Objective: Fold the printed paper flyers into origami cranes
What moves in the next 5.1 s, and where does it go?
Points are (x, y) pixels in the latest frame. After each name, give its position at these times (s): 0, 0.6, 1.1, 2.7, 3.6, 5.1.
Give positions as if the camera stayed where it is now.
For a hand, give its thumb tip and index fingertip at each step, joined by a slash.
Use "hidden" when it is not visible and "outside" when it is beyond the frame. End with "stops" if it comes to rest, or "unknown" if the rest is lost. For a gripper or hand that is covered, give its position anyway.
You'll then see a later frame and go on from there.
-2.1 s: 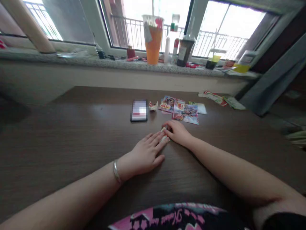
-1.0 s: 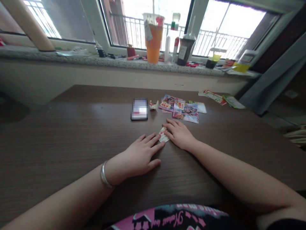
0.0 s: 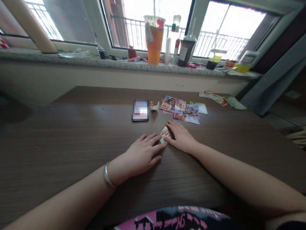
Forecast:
red and white folded paper flyer: (165, 134) (166, 134) (164, 135) (169, 126) (169, 129) (168, 131)
left hand: (160, 157)/(167, 145) (162, 159)/(167, 145) (160, 139)/(158, 141) (164, 128)/(168, 128) unknown
right hand: (164, 137)/(166, 124) (168, 134)/(167, 125) (167, 138)/(165, 126) (172, 129)/(171, 129) (176, 131)/(173, 132) (172, 132)/(169, 129)

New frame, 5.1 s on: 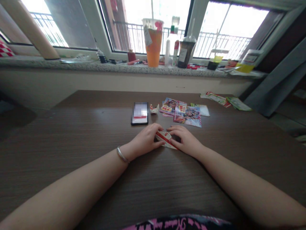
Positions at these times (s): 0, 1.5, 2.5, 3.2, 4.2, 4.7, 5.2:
left hand: (163, 142)/(163, 132) (163, 144)/(167, 146) (163, 139)/(161, 133) (162, 139)/(164, 136) (163, 141)/(168, 142) (163, 142)/(167, 142) (159, 143)/(162, 144)
right hand: (169, 140)/(166, 137) (173, 137)/(170, 136) (169, 141)/(169, 131) (171, 141)/(169, 134) (174, 141)/(169, 143) (174, 141)/(169, 142) (177, 141)/(173, 143)

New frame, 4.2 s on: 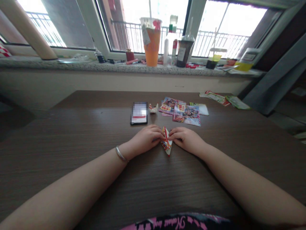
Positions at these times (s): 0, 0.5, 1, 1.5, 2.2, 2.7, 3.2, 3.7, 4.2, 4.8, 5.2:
left hand: (162, 140)/(167, 141) (162, 141)/(166, 141) (158, 142)/(160, 143) (163, 141)/(164, 141) (163, 142)/(168, 139) (162, 140)/(160, 141) (164, 143)/(161, 141) (164, 141)/(161, 142) (165, 142)/(161, 143) (163, 144)/(165, 143) (164, 145)/(165, 143)
right hand: (172, 139)/(168, 141) (173, 140)/(168, 141) (175, 140)/(172, 142) (172, 140)/(169, 133) (170, 140)/(169, 138) (170, 141)/(169, 141) (169, 141)/(170, 142) (168, 143)/(168, 141) (169, 141)/(170, 141) (171, 139)/(174, 141) (171, 138)/(174, 141)

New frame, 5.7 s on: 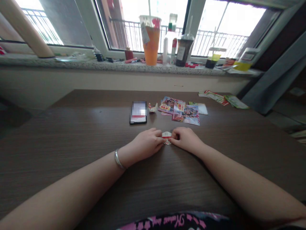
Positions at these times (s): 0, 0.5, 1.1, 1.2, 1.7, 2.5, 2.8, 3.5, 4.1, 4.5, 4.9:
left hand: (164, 144)/(163, 143) (163, 144)/(160, 145) (162, 144)/(159, 146) (162, 144)/(160, 145) (163, 145)/(164, 144) (160, 143)/(157, 147) (160, 144)/(159, 146) (162, 145)/(166, 142) (162, 141)/(159, 141) (164, 142)/(162, 137) (162, 145)/(165, 139)
right hand: (170, 139)/(174, 141) (170, 139)/(175, 140) (172, 139)/(171, 140) (172, 139)/(170, 141) (172, 142)/(171, 143) (176, 142)/(173, 144) (175, 143)/(172, 144) (176, 133)/(173, 134) (172, 141)/(171, 143) (171, 144)/(168, 145) (171, 143)/(168, 141)

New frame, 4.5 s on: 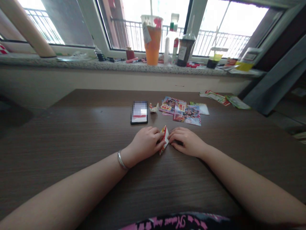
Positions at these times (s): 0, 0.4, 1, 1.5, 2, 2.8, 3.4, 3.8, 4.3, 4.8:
left hand: (165, 142)/(164, 137) (164, 146)/(166, 139) (165, 142)/(168, 142) (163, 142)/(163, 143) (166, 143)/(162, 144) (165, 141)/(160, 143) (165, 141)/(160, 143) (164, 140)/(160, 141) (163, 143)/(161, 139) (163, 142)/(164, 138)
right hand: (173, 144)/(170, 145) (172, 143)/(169, 141) (170, 145)/(169, 144) (170, 142)/(170, 143) (169, 144)/(170, 145) (169, 141)/(174, 144) (167, 141)/(174, 144) (169, 141)/(173, 142) (173, 143)/(174, 142) (172, 143)/(169, 137)

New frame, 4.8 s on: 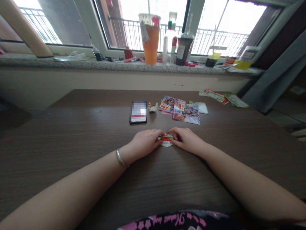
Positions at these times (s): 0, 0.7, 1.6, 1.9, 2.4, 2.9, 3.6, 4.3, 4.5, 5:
left hand: (162, 141)/(163, 137) (165, 142)/(166, 134) (163, 143)/(166, 132) (161, 141)/(168, 129) (161, 139)/(167, 130) (162, 140)/(165, 136) (164, 141)/(166, 140) (165, 143)/(164, 142) stops
right hand: (171, 141)/(168, 135) (170, 140)/(168, 138) (171, 134)/(169, 134) (172, 135)/(171, 135) (172, 136)/(171, 136) (172, 137)/(171, 138) (169, 141)/(169, 141) (171, 144)/(169, 145) stops

